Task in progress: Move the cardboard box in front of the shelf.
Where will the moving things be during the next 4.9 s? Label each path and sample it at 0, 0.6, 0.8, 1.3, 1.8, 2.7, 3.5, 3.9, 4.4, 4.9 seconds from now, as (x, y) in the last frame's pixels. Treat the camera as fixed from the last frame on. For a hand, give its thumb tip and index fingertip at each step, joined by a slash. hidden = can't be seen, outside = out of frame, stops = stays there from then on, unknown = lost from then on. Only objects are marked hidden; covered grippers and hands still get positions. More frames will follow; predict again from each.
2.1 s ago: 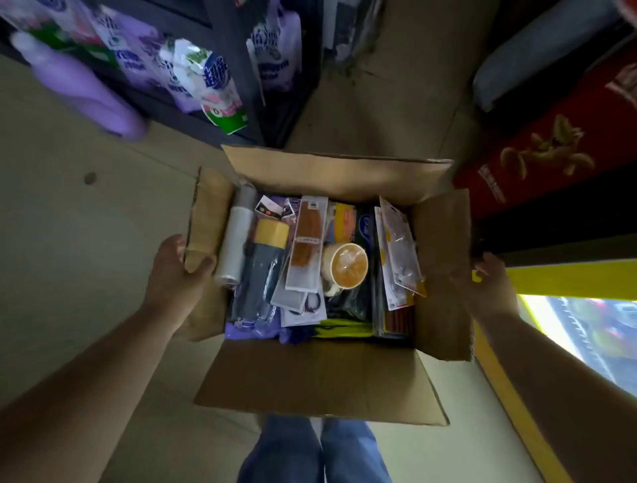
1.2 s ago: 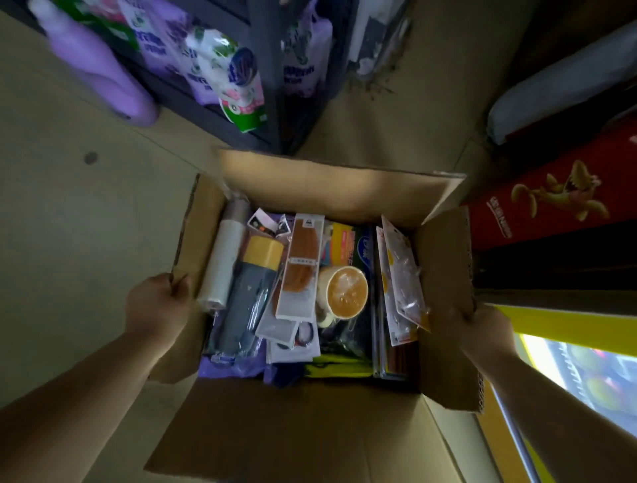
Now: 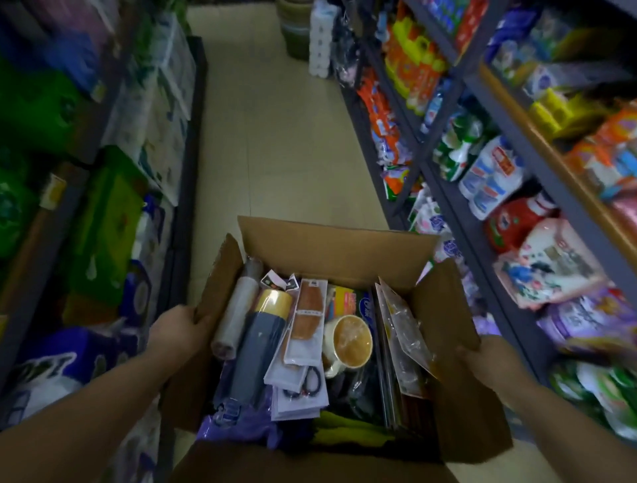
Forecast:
open cardboard box: (323, 359) (304, 131) (295, 81) (268, 12) outside outside outside outside outside outside
packaged wooden comb: (307, 321) (290, 107) (282, 59) outside outside outside outside outside outside outside
packaged wooden comb: (282, 359) (275, 130) (268, 82) (245, 10) outside outside outside outside outside outside
cream mug with orange interior: (348, 344) (320, 122) (310, 71) (280, 3) outside outside outside outside outside outside
dark blue bottle with yellow cap: (259, 348) (258, 116) (252, 69) outside outside outside outside outside outside outside
white bottle with grey cap: (237, 310) (238, 102) (234, 59) outside outside outside outside outside outside outside
left hand: (207, 315)/(199, 336) (217, 100)/(212, 106) (214, 52)/(208, 63) outside outside outside outside outside outside outside
right hand: (460, 352)/(464, 361) (392, 124)/(397, 132) (375, 66)/(381, 73) outside/(340, 5) outside outside outside outside outside outside

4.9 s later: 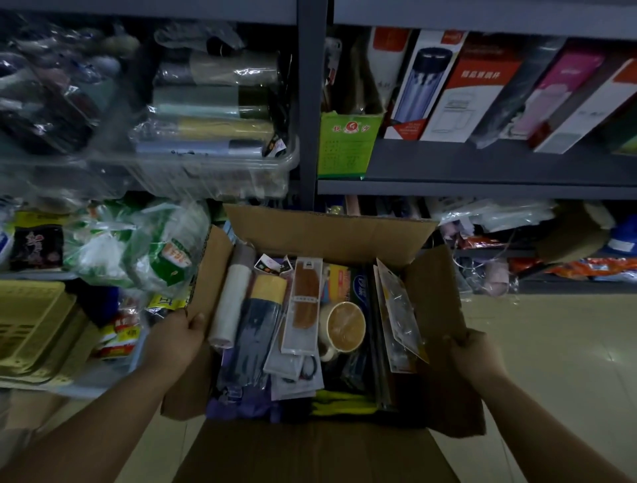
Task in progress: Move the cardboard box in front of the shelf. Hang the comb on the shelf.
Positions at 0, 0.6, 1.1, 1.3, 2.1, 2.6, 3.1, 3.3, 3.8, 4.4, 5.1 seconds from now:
packaged wooden comb: (304, 304) (300, 303) (303, 304) (302, 304) (326, 261) (243, 94) outside outside outside hidden hidden
packaged wooden comb: (280, 349) (279, 349) (279, 349) (279, 349) (300, 283) (125, 90) outside outside hidden hidden hidden
dark blue bottle with yellow cap: (256, 330) (252, 301) (252, 301) (252, 301) (252, 301) (252, 301) hidden hidden hidden hidden hidden
white bottle with grey cap: (232, 296) (226, 281) (226, 281) (226, 281) (226, 281) (226, 281) hidden hidden hidden hidden hidden
left hand: (199, 314)/(188, 325) (240, 298)/(239, 278) (263, 303)/(263, 296) (258, 306)/(259, 304) (298, 289)/(310, 290) (133, 91)/(149, 102) outside outside unknown
right hand: (447, 339)/(449, 344) (366, 284)/(373, 265) (302, 283)/(316, 294) (301, 287)/(310, 291) (327, 241)/(323, 240) (241, 63)/outside outside outside unknown

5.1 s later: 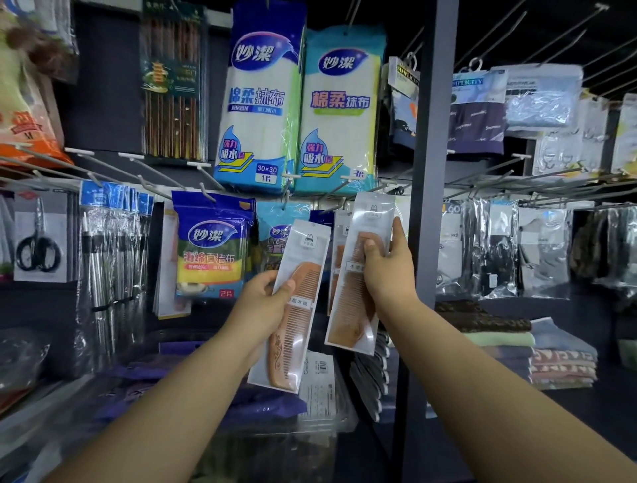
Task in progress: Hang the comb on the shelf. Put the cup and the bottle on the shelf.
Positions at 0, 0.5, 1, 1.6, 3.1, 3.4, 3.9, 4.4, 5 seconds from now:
packaged wooden comb: (359, 271) (356, 272) (362, 272) (344, 268) (338, 265) (338, 265) (338, 265) (338, 265) hidden
packaged wooden comb: (292, 304) (294, 304) (288, 302) (284, 299) (362, 275) (361, 274) (349, 265) (350, 280) hidden
left hand: (294, 274)/(299, 270) (296, 276)/(299, 269) (289, 276)/(293, 273) (286, 276)/(292, 273) (275, 305)/(283, 305) (272, 308)/(279, 310) (255, 325)/(263, 325) (271, 366)/(283, 363) outside
right hand: (368, 241)/(395, 215) (370, 242)/(393, 219) (366, 246)/(382, 223) (357, 263)/(366, 235) (378, 271)/(388, 254) (373, 279)/(379, 253) (361, 267)/(366, 255) (367, 388)/(366, 361) outside

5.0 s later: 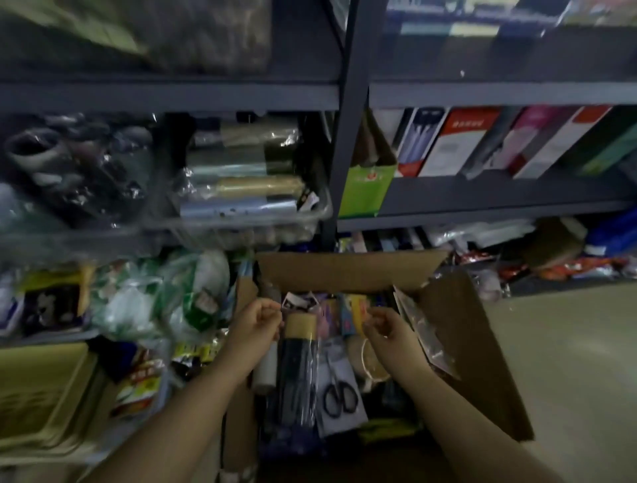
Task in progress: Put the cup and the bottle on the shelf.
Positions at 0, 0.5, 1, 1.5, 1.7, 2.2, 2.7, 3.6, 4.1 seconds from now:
cream mug with orange interior: (370, 359) (370, 356) (377, 348) (357, 382) (324, 374) (298, 373) (320, 364) (222, 303) outside
dark mug in plastic wrap: hidden hidden hidden hidden (374, 387) (374, 387) (387, 384) (340, 296) (25, 181)
left hand: (276, 313)/(283, 312) (304, 362)/(302, 354) (313, 374)/(305, 360) (350, 371)/(335, 363) (311, 360)/(303, 358) (287, 367)/(270, 358) (302, 360)/(294, 352) (180, 301)/(201, 301) outside
right hand: (365, 321)/(366, 313) (354, 371)/(389, 337) (362, 369)/(388, 319) (343, 423)/(377, 340) (372, 384)/(381, 353) (366, 407)/(364, 395) (387, 411)/(381, 345) (362, 276)/(346, 274) (78, 164)/(87, 188)

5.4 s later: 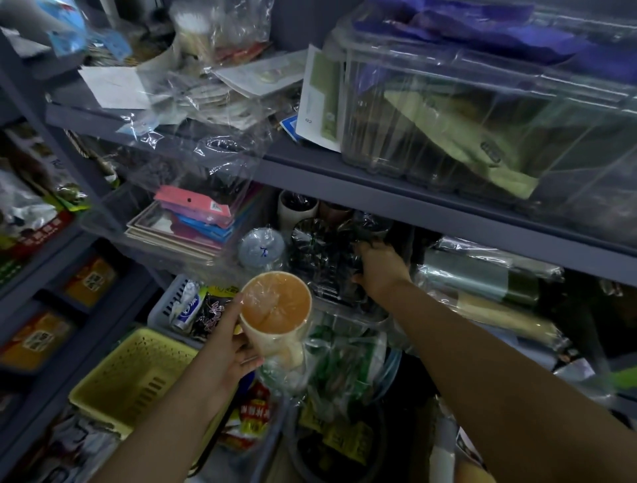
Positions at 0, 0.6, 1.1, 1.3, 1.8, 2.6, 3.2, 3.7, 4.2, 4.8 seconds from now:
cream mug with orange interior: (276, 315) (301, 298) (339, 262) (342, 264) (332, 285) (335, 292) stops
white bottle with grey cap: (443, 453) (443, 453) (443, 453) (443, 453) (443, 453) (443, 453) (443, 453) (443, 453) (429, 478) (419, 463)
left hand: (245, 294)/(258, 307) (273, 283)/(289, 293) (268, 260)/(283, 277) (257, 298)/(261, 301) (265, 325)/(269, 321) (286, 346)/(289, 349) outside outside outside outside
right hand: (356, 274)/(360, 243) (301, 349)/(309, 244) (329, 293)/(346, 222) (335, 286)/(342, 235) (325, 306)/(337, 254) (358, 289)/(361, 265) outside outside outside outside

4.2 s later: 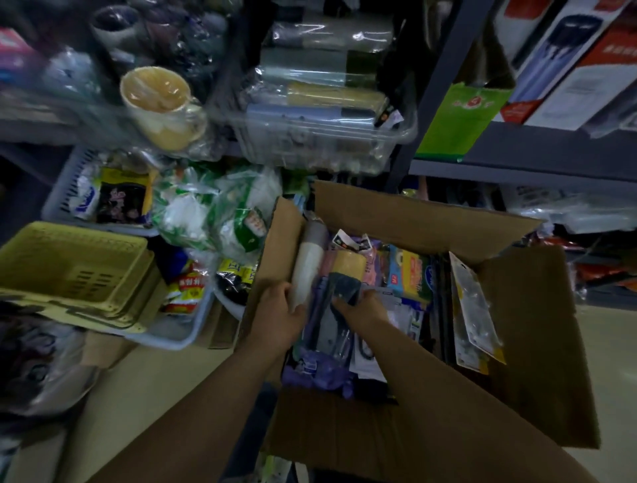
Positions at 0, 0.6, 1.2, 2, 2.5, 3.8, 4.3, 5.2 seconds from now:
dark blue bottle with yellow cap: (338, 304) (346, 285) (331, 227) (404, 139) (364, 84) (336, 53) stops
white bottle with grey cap: (307, 267) (308, 265) (297, 239) (260, 223) (246, 164) (261, 124) (302, 77) (316, 97)
left hand: (299, 301)/(290, 284) (310, 295)/(290, 287) (302, 275)/(299, 264) (277, 246)/(271, 235) (263, 183)/(264, 178) (268, 128)/(268, 133) (288, 125)/(291, 127) (328, 292)/(328, 291)
right hand: (332, 299)/(356, 297) (336, 291)/(349, 283) (339, 255)/(343, 241) (381, 138)/(377, 132) (340, 74)/(347, 63) (313, 90)/(317, 72) (342, 106)/(336, 53) (397, 266)/(397, 265)

